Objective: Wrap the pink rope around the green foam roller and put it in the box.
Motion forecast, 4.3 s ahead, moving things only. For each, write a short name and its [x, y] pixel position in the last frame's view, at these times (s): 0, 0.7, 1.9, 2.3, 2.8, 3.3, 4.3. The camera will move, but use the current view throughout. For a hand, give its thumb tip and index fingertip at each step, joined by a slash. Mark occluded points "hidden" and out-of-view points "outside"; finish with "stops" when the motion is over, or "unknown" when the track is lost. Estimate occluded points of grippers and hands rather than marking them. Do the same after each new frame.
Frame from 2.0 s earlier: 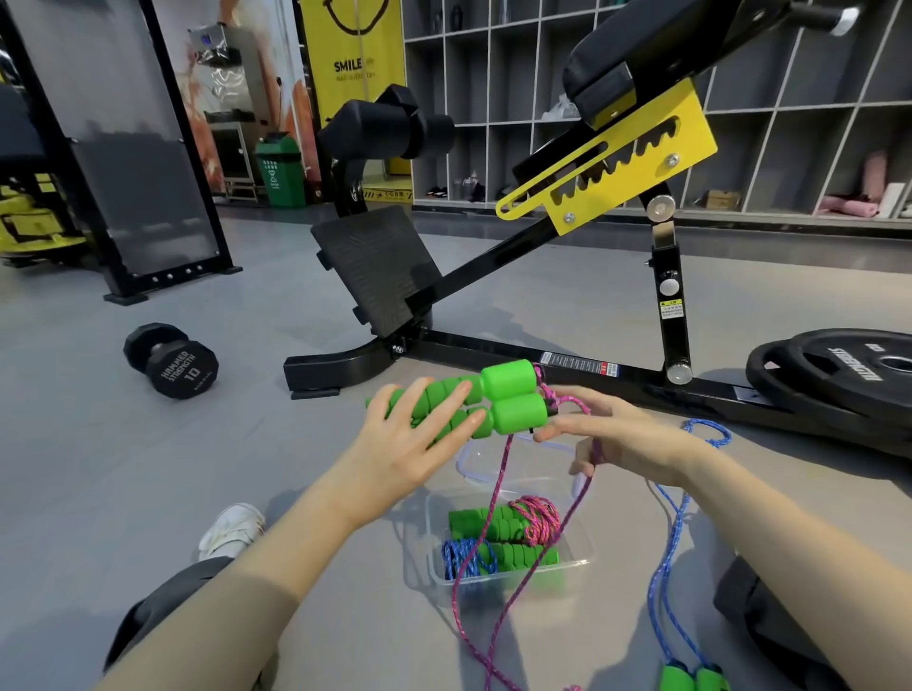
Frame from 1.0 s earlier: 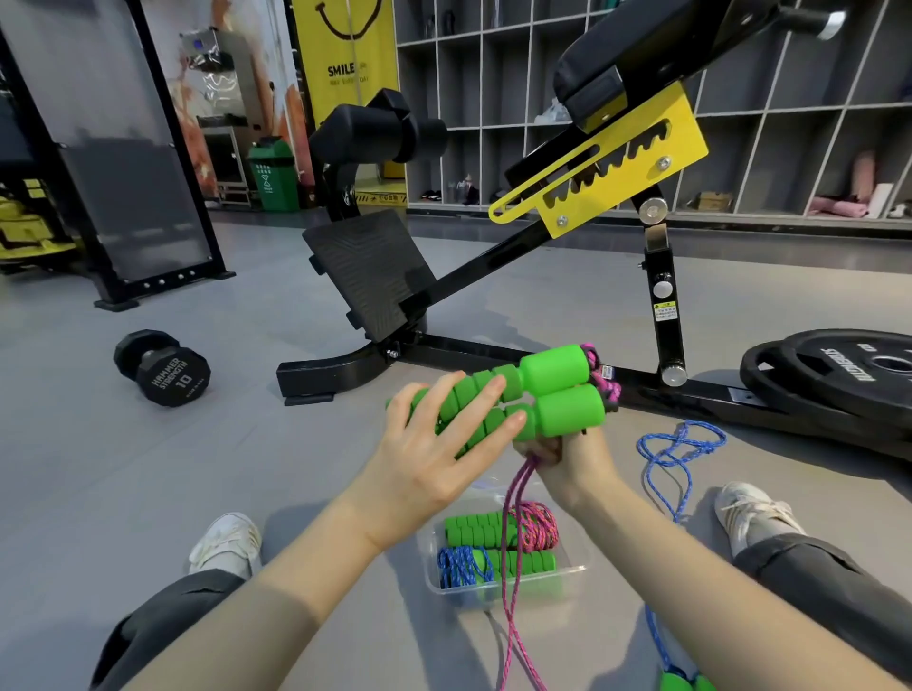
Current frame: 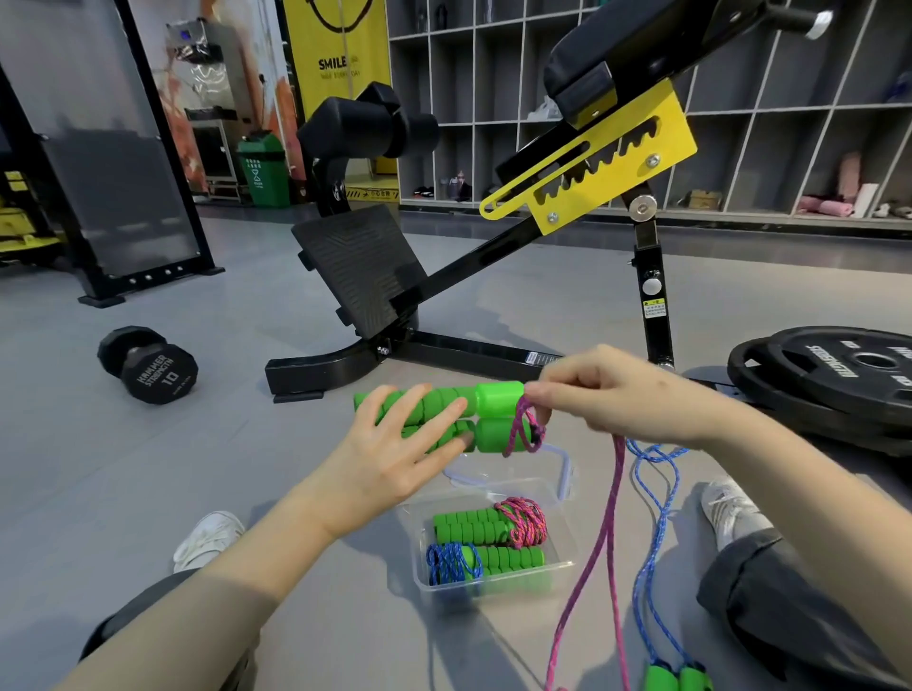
pink jump rope with green foam handles: [463, 417] [520, 431] [447, 392] [440, 400] [497, 421] [486, 392] [425, 380]
left hand: [426, 424]/[459, 419] [489, 442]/[521, 426] [404, 398]/[432, 385] [397, 402]/[424, 395] [454, 422]/[483, 410] [444, 397]/[467, 383] [384, 392]/[414, 377]
right hand: [521, 385]/[539, 427] [543, 373]/[555, 402] [548, 456]/[533, 476] [596, 343]/[591, 378] [564, 295]/[563, 330] [521, 417]/[541, 437] [519, 397]/[531, 423]

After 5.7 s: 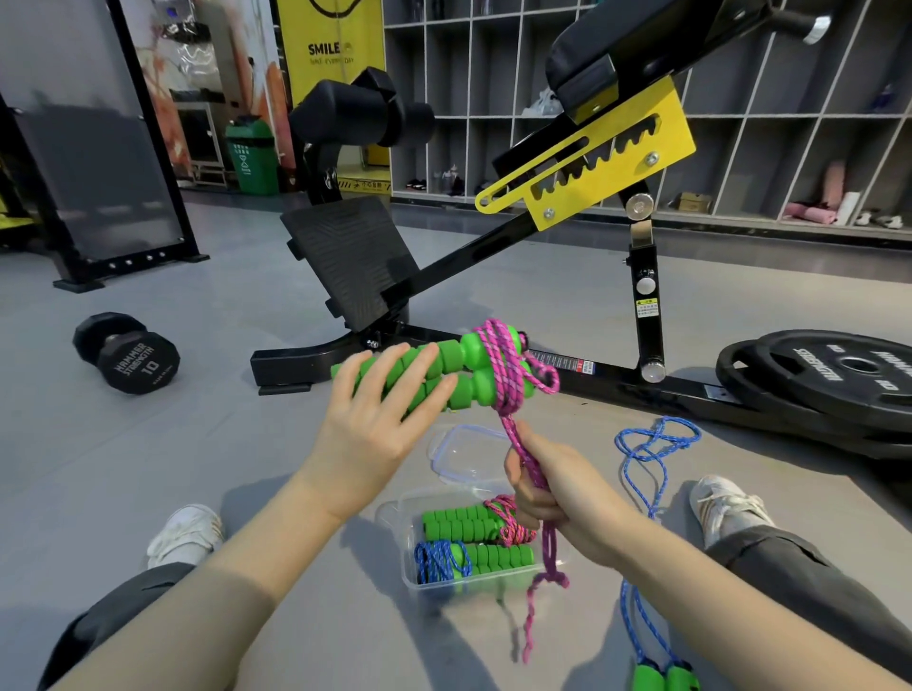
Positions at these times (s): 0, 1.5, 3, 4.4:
pink jump rope with green foam handles: [449, 373] [533, 426] [459, 404] [543, 396]
left hand: [403, 383]/[435, 370] [486, 425]/[519, 413] [421, 414]/[451, 398] [488, 404]/[515, 383]
right hand: [512, 423]/[514, 475] [539, 394]/[543, 427] [524, 459]/[557, 472] [536, 406]/[538, 422]

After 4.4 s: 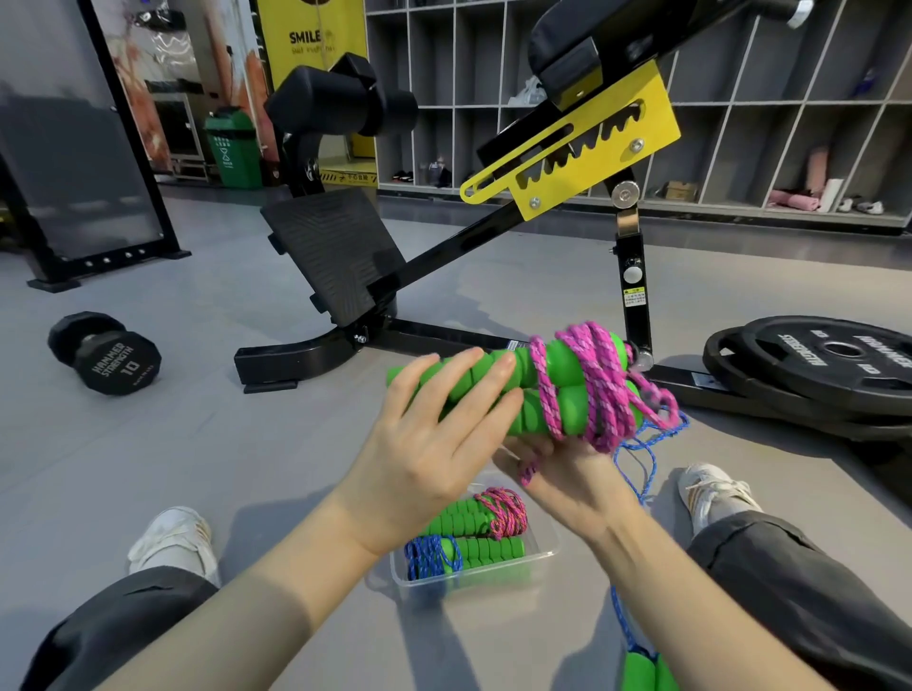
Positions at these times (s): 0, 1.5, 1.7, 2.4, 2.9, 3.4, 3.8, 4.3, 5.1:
pink jump rope with green foam handles: [527, 389] [499, 392] [498, 391] [496, 392] [492, 388] [479, 429] [468, 491] [481, 533] [483, 543]
left hand: [470, 399]/[498, 376] [454, 428]/[482, 397] [454, 429]/[482, 393] [463, 417]/[483, 394] [463, 422]/[478, 389] [465, 456]/[478, 425] [448, 521]/[468, 486] [474, 551]/[481, 533] [483, 571]/[487, 530]
right hand: [520, 399]/[523, 415] [528, 411]/[523, 409] [558, 397]/[564, 403] [544, 407]/[563, 412] [553, 401]/[561, 393] [522, 448]/[508, 398] [503, 511]/[487, 463] [506, 525]/[490, 496] [513, 540]/[506, 507]

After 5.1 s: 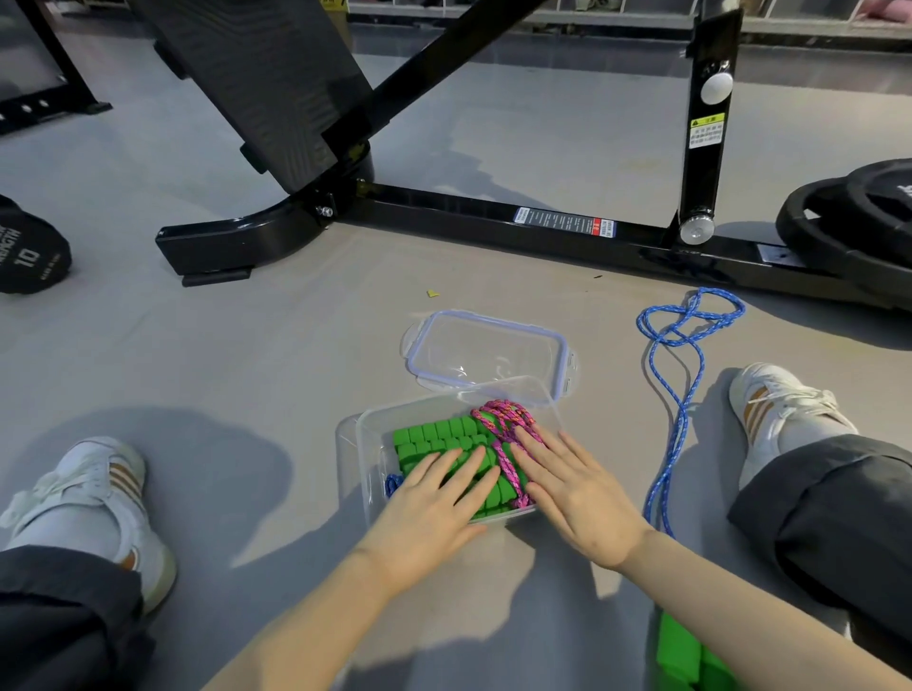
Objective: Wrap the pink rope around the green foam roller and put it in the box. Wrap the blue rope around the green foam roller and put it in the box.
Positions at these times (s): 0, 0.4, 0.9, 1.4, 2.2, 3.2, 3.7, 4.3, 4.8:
pink jump rope with green foam handles: [484, 482] [487, 481] [477, 482] [494, 494] [509, 449] [451, 425] stops
blue jump rope with green foam handles: [684, 655] [684, 655] [684, 655] [684, 655] [684, 655] [684, 655] outside [537, 642] [532, 635]
clear plastic box: [459, 463] [463, 463] [463, 461] [461, 501] [466, 489] [458, 490] stops
left hand: [484, 517]/[490, 464] [483, 521]/[483, 469] [475, 521]/[464, 484] [349, 542]/[393, 483] [416, 510]/[409, 484] [553, 635]/[522, 563] [602, 650]/[562, 608] [516, 670]/[483, 662] [511, 661]/[505, 592]
right hand: [525, 481]/[516, 435] [500, 508]/[516, 445] [495, 499]/[494, 453] [497, 524]/[477, 489] [489, 586]/[509, 556] [673, 572]/[585, 537] [675, 678]/[612, 612] [555, 664]/[529, 569] [556, 655]/[530, 562]

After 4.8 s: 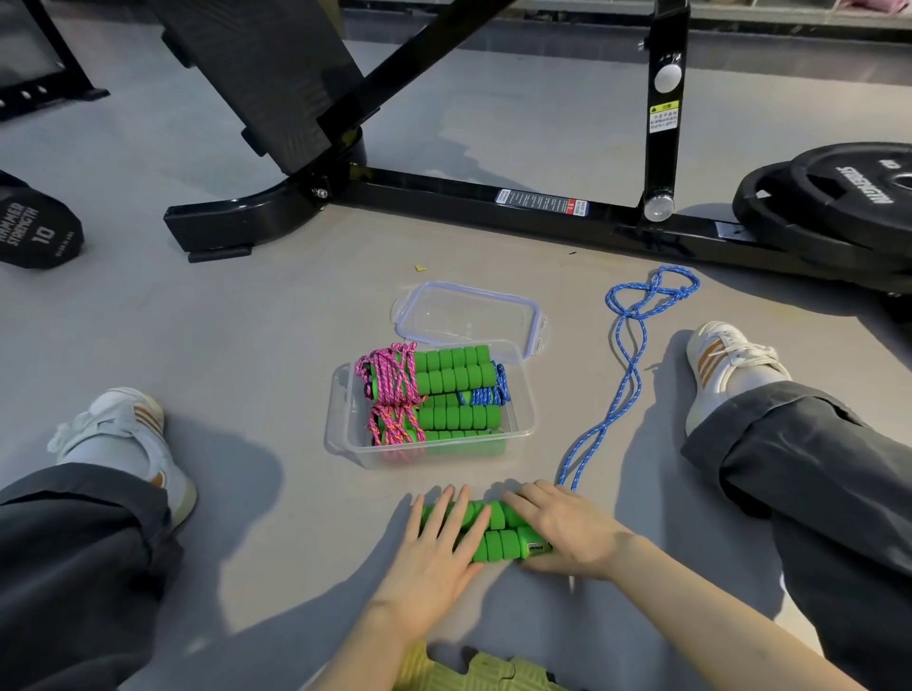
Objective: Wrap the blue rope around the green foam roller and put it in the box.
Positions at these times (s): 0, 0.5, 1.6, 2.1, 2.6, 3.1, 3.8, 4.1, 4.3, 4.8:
blue jump rope with green foam handles: [494, 530] [497, 529] [461, 385] [266, 211] outside outside [331, 219] [307, 231] [325, 237] [448, 286]
left hand: [479, 558]/[477, 508] [477, 558]/[491, 517] [382, 413]/[452, 372] [135, 252]/[220, 180] outside outside [231, 230]/[296, 185] [222, 260]/[292, 211] [249, 258]/[320, 210] [350, 275]/[415, 245]
right hand: [517, 552]/[498, 484] [516, 548]/[497, 486] [504, 435]/[521, 328] [388, 433]/[412, 458] outside [503, 191]/[484, 137] [405, 290]/[406, 312] [380, 313]/[406, 342] [399, 258]/[419, 313] [481, 139]/[537, 190]

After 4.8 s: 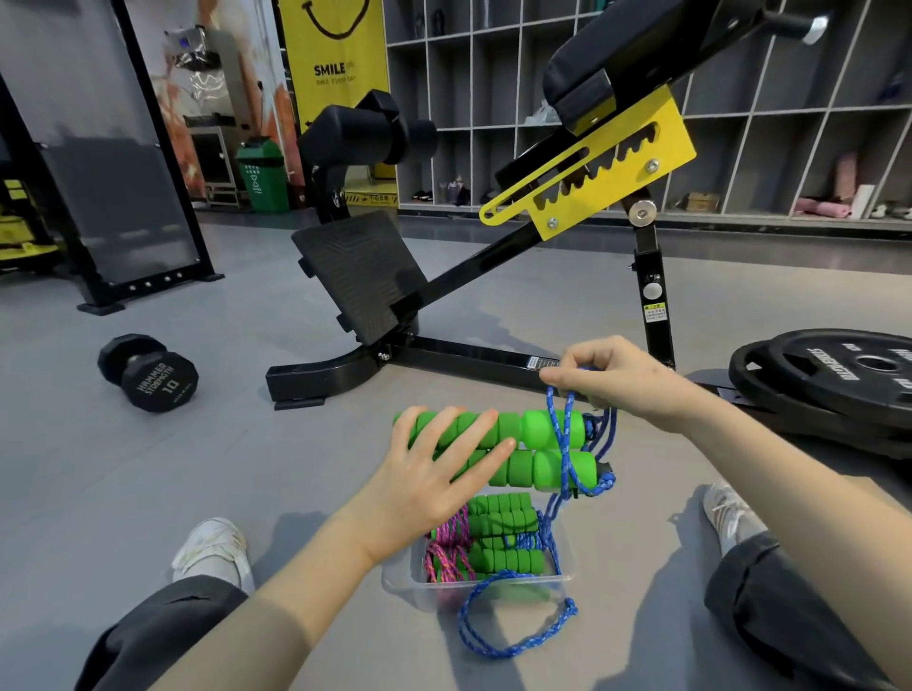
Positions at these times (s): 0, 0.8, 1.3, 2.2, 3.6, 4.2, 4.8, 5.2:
blue jump rope with green foam handles: [513, 449] [453, 404] [452, 427] [470, 410] [529, 466] [445, 387] [411, 410] [413, 430]
left hand: [459, 442]/[498, 425] [398, 417]/[434, 388] [407, 435]/[441, 413] [417, 416]/[452, 392] [473, 460]/[509, 442] [400, 408]/[427, 375] [371, 429]/[394, 394] [381, 472]/[408, 417]
right hand: [537, 373]/[569, 398] [523, 474]/[518, 516] [534, 408]/[553, 444] [532, 459]/[547, 512] [541, 406]/[560, 428] [540, 443]/[546, 505] [500, 493]/[501, 526] [516, 474]/[537, 510]

